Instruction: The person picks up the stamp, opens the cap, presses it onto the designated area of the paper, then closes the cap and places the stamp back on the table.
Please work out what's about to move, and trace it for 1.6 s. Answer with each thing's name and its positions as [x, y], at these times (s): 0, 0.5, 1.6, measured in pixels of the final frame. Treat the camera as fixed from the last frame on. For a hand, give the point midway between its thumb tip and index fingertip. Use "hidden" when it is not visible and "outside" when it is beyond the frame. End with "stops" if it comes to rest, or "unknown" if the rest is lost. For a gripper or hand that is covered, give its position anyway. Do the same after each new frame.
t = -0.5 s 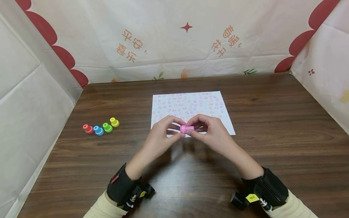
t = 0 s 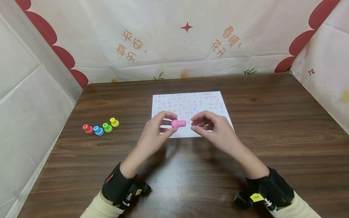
pink stamp: [178, 124] [147, 110] hidden
left hand: [183, 124] [154, 111] unknown
right hand: [197, 125] [205, 125] unknown

